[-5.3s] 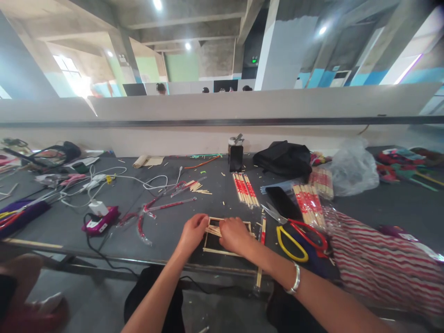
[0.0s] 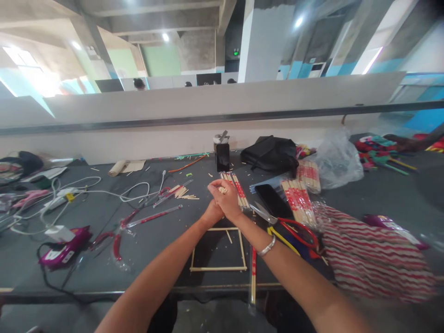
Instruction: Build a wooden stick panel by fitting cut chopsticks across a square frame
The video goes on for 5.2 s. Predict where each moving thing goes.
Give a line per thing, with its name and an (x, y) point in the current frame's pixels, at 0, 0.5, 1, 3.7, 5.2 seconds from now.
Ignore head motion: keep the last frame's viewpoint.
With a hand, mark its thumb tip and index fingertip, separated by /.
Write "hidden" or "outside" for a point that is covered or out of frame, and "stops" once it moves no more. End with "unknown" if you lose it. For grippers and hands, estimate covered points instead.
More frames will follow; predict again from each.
bundle of cut wooden chopsticks: (222, 192) (223, 192) (212, 195) (171, 212) (162, 217)
right hand: (211, 186)/(211, 187) (212, 186)/(212, 187) (218, 187)/(220, 177) (154, 208)/(156, 208) (149, 211)/(150, 210)

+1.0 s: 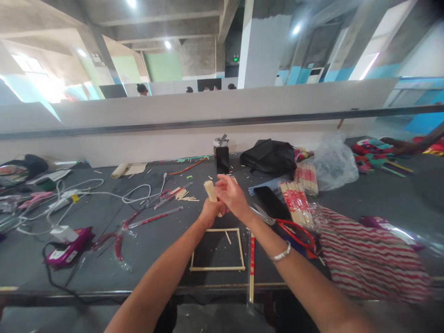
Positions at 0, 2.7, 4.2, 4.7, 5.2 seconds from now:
bundle of cut wooden chopsticks: (212, 196) (172, 213) (164, 217) (165, 221) (150, 230)
left hand: (225, 191)/(224, 198) (185, 214)/(183, 212) unknown
right hand: (217, 188)/(220, 179) (156, 208)/(158, 208) (152, 211)/(153, 210) (152, 213)/(153, 212) (188, 223)/(194, 200)

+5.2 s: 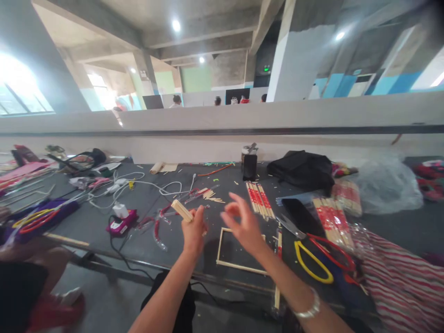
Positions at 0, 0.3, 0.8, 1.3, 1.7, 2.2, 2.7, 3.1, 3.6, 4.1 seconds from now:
bundle of cut wooden chopsticks: (189, 216) (191, 221) (189, 221) (195, 220) (213, 223) (268, 293) (277, 321) outside (256, 301) (183, 238)
scissors with red and yellow handles: (307, 242) (307, 242) (307, 242) (307, 242) (308, 241) (362, 273) (355, 315) (309, 307) (283, 284) (269, 318)
left hand: (204, 206)/(198, 220) (204, 203)/(198, 223) (197, 205)/(195, 224) (207, 216)/(200, 228) (232, 223)/(220, 235) outside/(272, 328) outside outside (282, 315)/(271, 324) (199, 227)/(193, 244)
right hand: (223, 215)/(228, 196) (269, 246)/(265, 242) (292, 260)/(287, 254) unknown

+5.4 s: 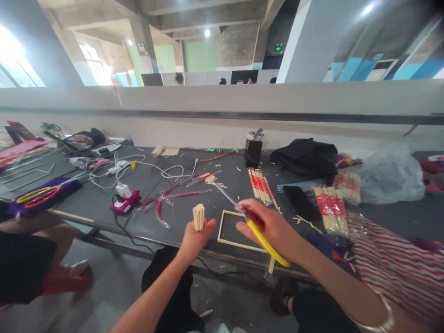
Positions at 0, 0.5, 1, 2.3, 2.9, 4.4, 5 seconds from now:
bundle of cut wooden chopsticks: (199, 223) outside outside (290, 332) (272, 312) (248, 235) (247, 218)
scissors with red and yellow handles: (248, 220) outside outside (305, 298) (284, 283) (313, 236) (284, 257)
left hand: (216, 222)/(205, 235) outside outside outside outside (251, 213)/(247, 236) (239, 194)/(245, 217)
right hand: (241, 225)/(238, 212) outside/(305, 311) outside/(302, 310) outside/(275, 273) (268, 294)/(267, 267) (292, 240)/(302, 219) (279, 263)/(285, 246)

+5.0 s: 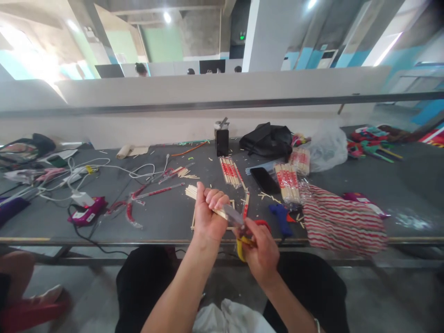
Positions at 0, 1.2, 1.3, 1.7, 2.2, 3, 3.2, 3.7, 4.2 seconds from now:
bundle of cut wooden chopsticks: (207, 203) (213, 205) (214, 208) (216, 211) (217, 210) (223, 286) (223, 293) (227, 303) (232, 312)
scissors with red and yellow handles: (245, 230) (252, 227) (256, 232) (261, 231) (257, 232) (289, 287) (287, 295) (285, 296) (284, 299)
left hand: (199, 183)/(204, 202) (206, 186)/(208, 207) (207, 186)/(209, 207) (210, 188)/(212, 210) (211, 189)/(213, 210) (237, 297)/(220, 319) (234, 305)/(219, 331) (233, 311)/outside (242, 331)/outside
right hand: (242, 237)/(244, 221) (257, 234)/(248, 226) (259, 235)/(248, 227) (266, 233)/(254, 227) (265, 237)/(252, 234) outside/(266, 264) outside/(263, 269) outside/(264, 284) (287, 303)/(259, 281)

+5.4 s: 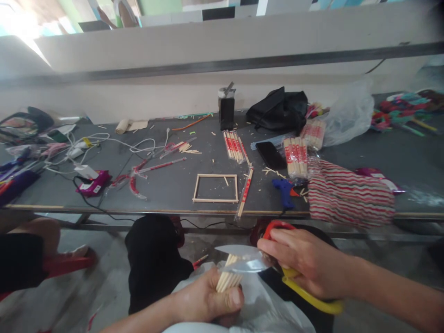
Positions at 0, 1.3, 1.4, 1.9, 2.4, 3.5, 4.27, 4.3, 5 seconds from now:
bundle of cut wooden chopsticks: (228, 279) (232, 281) (234, 282) (234, 279) (235, 273) (239, 278) (241, 278) (241, 278) (227, 247)
scissors with red and yellow handles: (278, 265) (279, 267) (279, 270) (280, 269) (283, 269) (285, 274) (286, 270) (286, 270) (276, 249)
left hand: (239, 293)/(227, 314) (259, 305)/(235, 307) (263, 308)/(233, 308) (258, 305)/(238, 310) (240, 284)/(234, 313) (249, 295)/(236, 311) (250, 296)/(237, 313) (250, 295)/(236, 313) (228, 241)/(222, 265)
right hand: (284, 268)/(258, 251) (286, 267)/(254, 248) (285, 268)/(253, 249) (289, 272)/(256, 251) (289, 269)/(258, 248) (289, 275)/(259, 251) (290, 272)/(257, 249) (290, 273)/(258, 250) (285, 253)/(261, 239)

